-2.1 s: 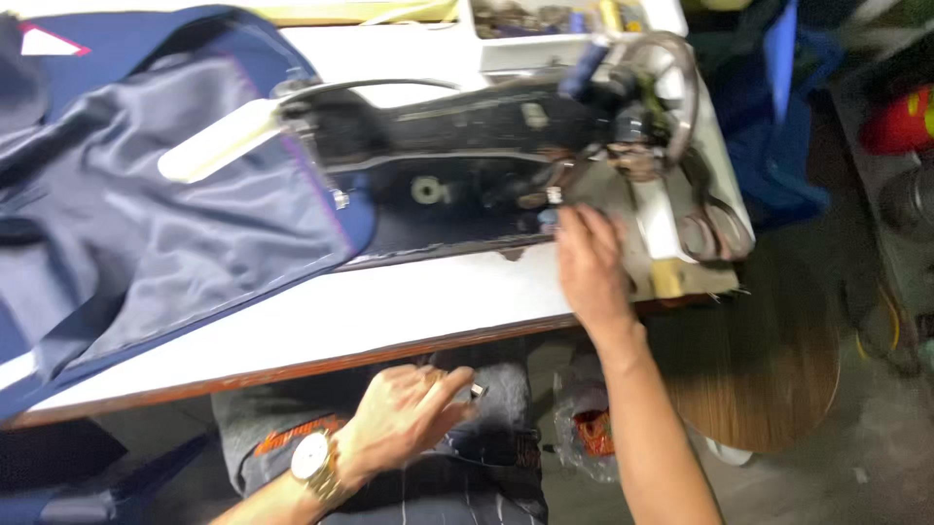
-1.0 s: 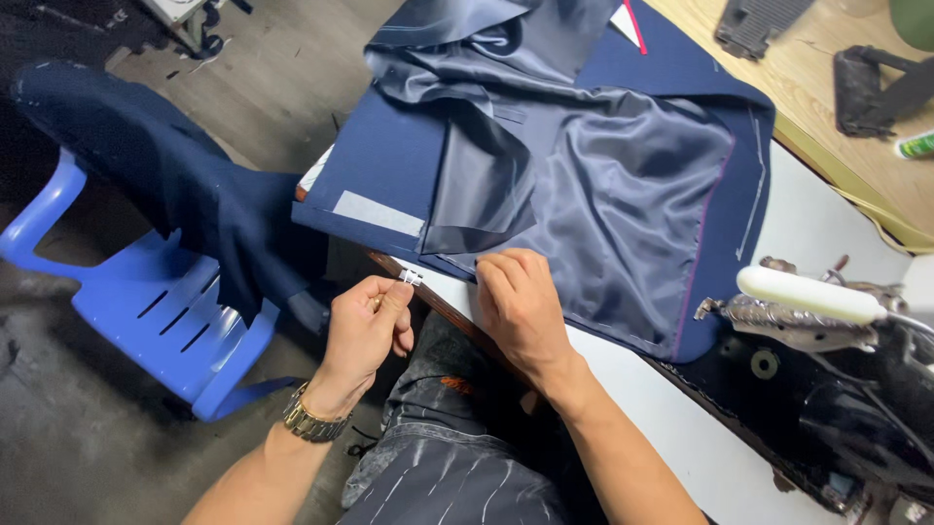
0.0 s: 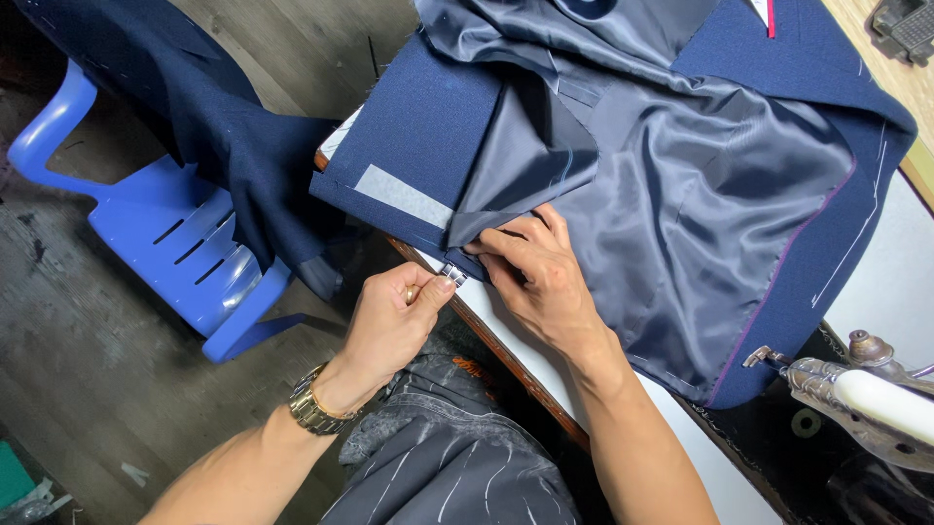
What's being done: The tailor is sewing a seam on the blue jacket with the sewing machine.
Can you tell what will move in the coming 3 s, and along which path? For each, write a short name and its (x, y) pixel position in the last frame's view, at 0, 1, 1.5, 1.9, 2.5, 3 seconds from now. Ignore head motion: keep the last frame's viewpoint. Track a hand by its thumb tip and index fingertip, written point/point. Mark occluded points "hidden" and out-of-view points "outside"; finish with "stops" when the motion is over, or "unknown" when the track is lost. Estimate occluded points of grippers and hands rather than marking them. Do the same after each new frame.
left hand: (449, 287)/(449, 305) (529, 244)/(545, 186) (365, 189)/(372, 179) (349, 196)/(362, 183) (288, 125)/(290, 108) (326, 199)/(319, 193)
right hand: (482, 258)/(473, 245) (444, 322)/(419, 298) (497, 333)/(499, 322) (473, 325)/(482, 310) (466, 330)/(472, 317) (459, 328)/(464, 313)

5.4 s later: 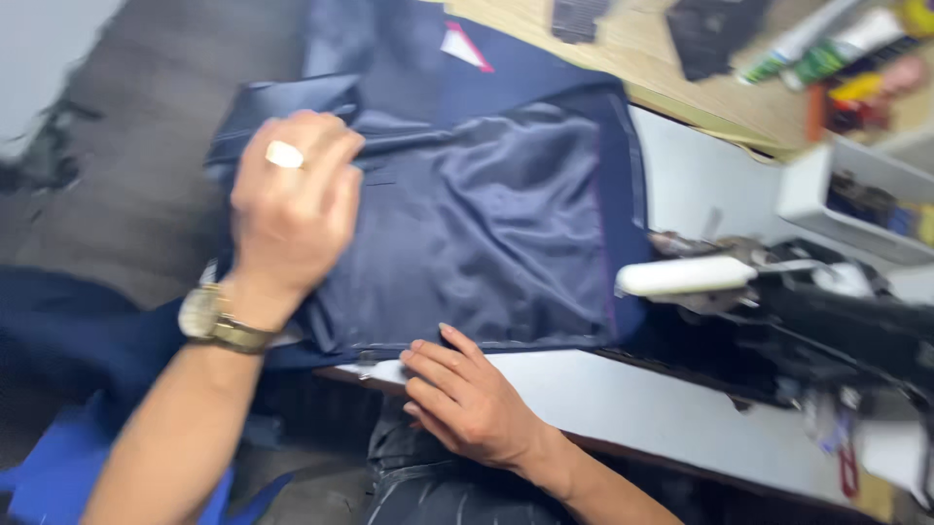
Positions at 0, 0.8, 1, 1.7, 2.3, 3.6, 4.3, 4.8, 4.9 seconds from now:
navy blue jacket with satin lining: (438, 197) hidden hidden (372, 263) (353, 228) (398, 257) (400, 244) (388, 261) (389, 272)
red-handled thread snips: hidden (855, 423) (835, 411) (451, 441) hidden hidden (349, 146) (310, 244) (306, 274)
right hand: (414, 410)/(418, 397) (831, 444)/(837, 433) (823, 439)/(828, 434) (481, 432)/(470, 429) (442, 307)/(420, 294) (471, 263)/(481, 278) (501, 299)/(510, 294) (446, 239)/(460, 230) (482, 280)/(495, 255)

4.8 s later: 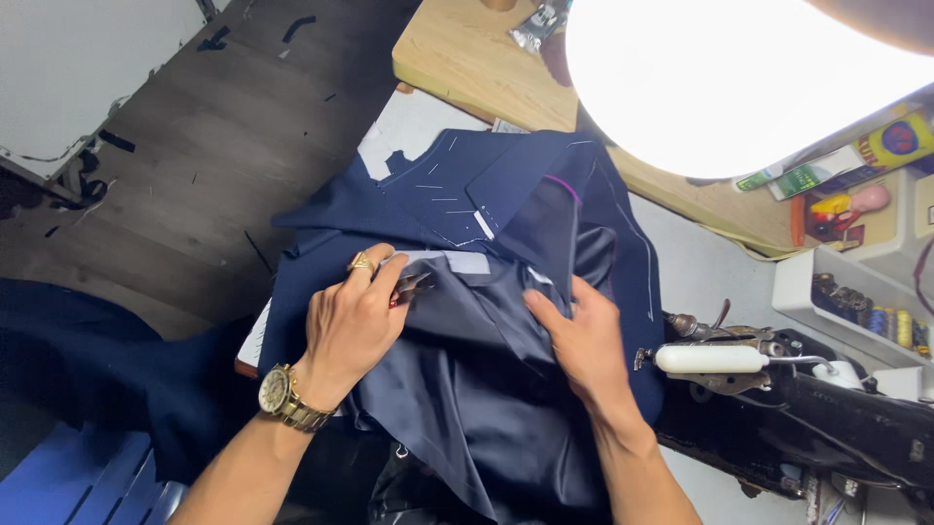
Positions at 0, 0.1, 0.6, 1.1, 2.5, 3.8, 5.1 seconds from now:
navy blue jacket with satin lining: (474, 314) (471, 323) (471, 307) (471, 298) (541, 309) (538, 296) (547, 298)
red-handled thread snips: (409, 287) (399, 313) (410, 363) (428, 385) (447, 385) (453, 376) (460, 365)
left hand: (407, 298)/(407, 270) (403, 313)/(406, 283) (398, 345)/(416, 324) (434, 364)/(443, 353) (454, 384)/(462, 354) (468, 381)/(453, 357) (472, 370)/(466, 355)
right hand: (522, 302)/(534, 296) (547, 344)/(558, 323) (500, 354)/(503, 336) (483, 330)/(494, 346) (517, 363)/(502, 361) (508, 359)/(502, 362) (510, 360)/(506, 361)

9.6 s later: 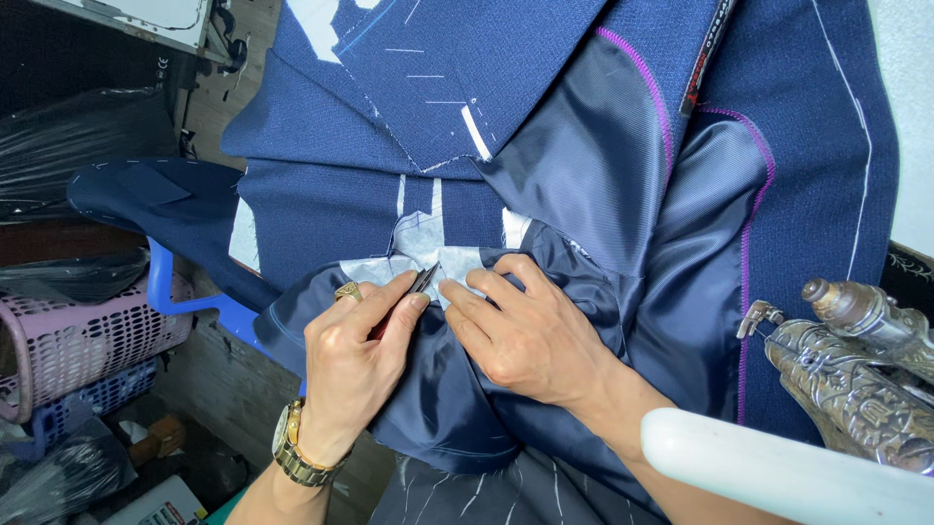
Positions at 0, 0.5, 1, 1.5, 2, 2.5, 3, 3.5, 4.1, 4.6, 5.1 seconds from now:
navy blue jacket with satin lining: (534, 220) (534, 220) (537, 222) (538, 223) (538, 224) (538, 224) (544, 227) (490, 262) (408, 297) (387, 327) (524, 181)
red-handled thread snips: (404, 298) (404, 297) (402, 299) (404, 299) (406, 299) (406, 297) (404, 301) (316, 315) (318, 265) (523, 437) outside
left hand: (420, 303)/(416, 279) (418, 302)/(417, 281) (419, 305)/(415, 281) (419, 304)/(415, 280) (421, 304)/(417, 280) (420, 301)/(417, 279) (415, 311)/(411, 283) (338, 326)/(311, 302) (306, 296)/(290, 270) (449, 509)/(443, 442) (381, 274)/(378, 248)
right hand: (456, 311)/(459, 317) (457, 308)/(463, 317) (459, 307)/(462, 317) (458, 310)/(464, 319) (458, 310)/(464, 318) (460, 310)/(462, 316) (457, 315)/(460, 318) (436, 306)/(421, 294) (359, 277)/(362, 274) (481, 481)/(472, 443) outside

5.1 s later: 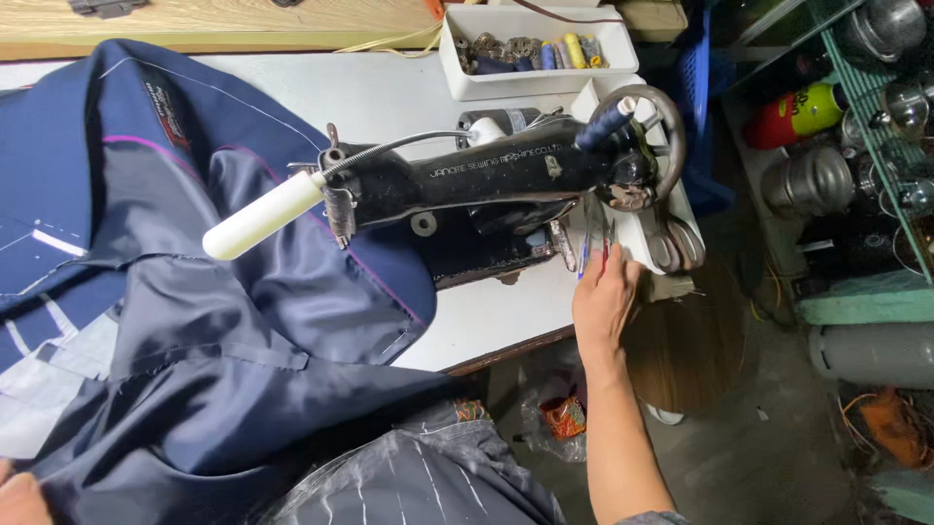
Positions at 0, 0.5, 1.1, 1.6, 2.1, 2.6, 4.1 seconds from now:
navy blue jacket with satin lining: (168, 292) (125, 335) (82, 299) (41, 301) (69, 294) (38, 293) (76, 294)
left hand: (55, 458)/(31, 438) outside outside outside outside outside outside
right hand: (596, 262)/(611, 252) (268, 369)/(252, 365) outside outside outside (7, 316)/outside (79, 402)/(76, 363)

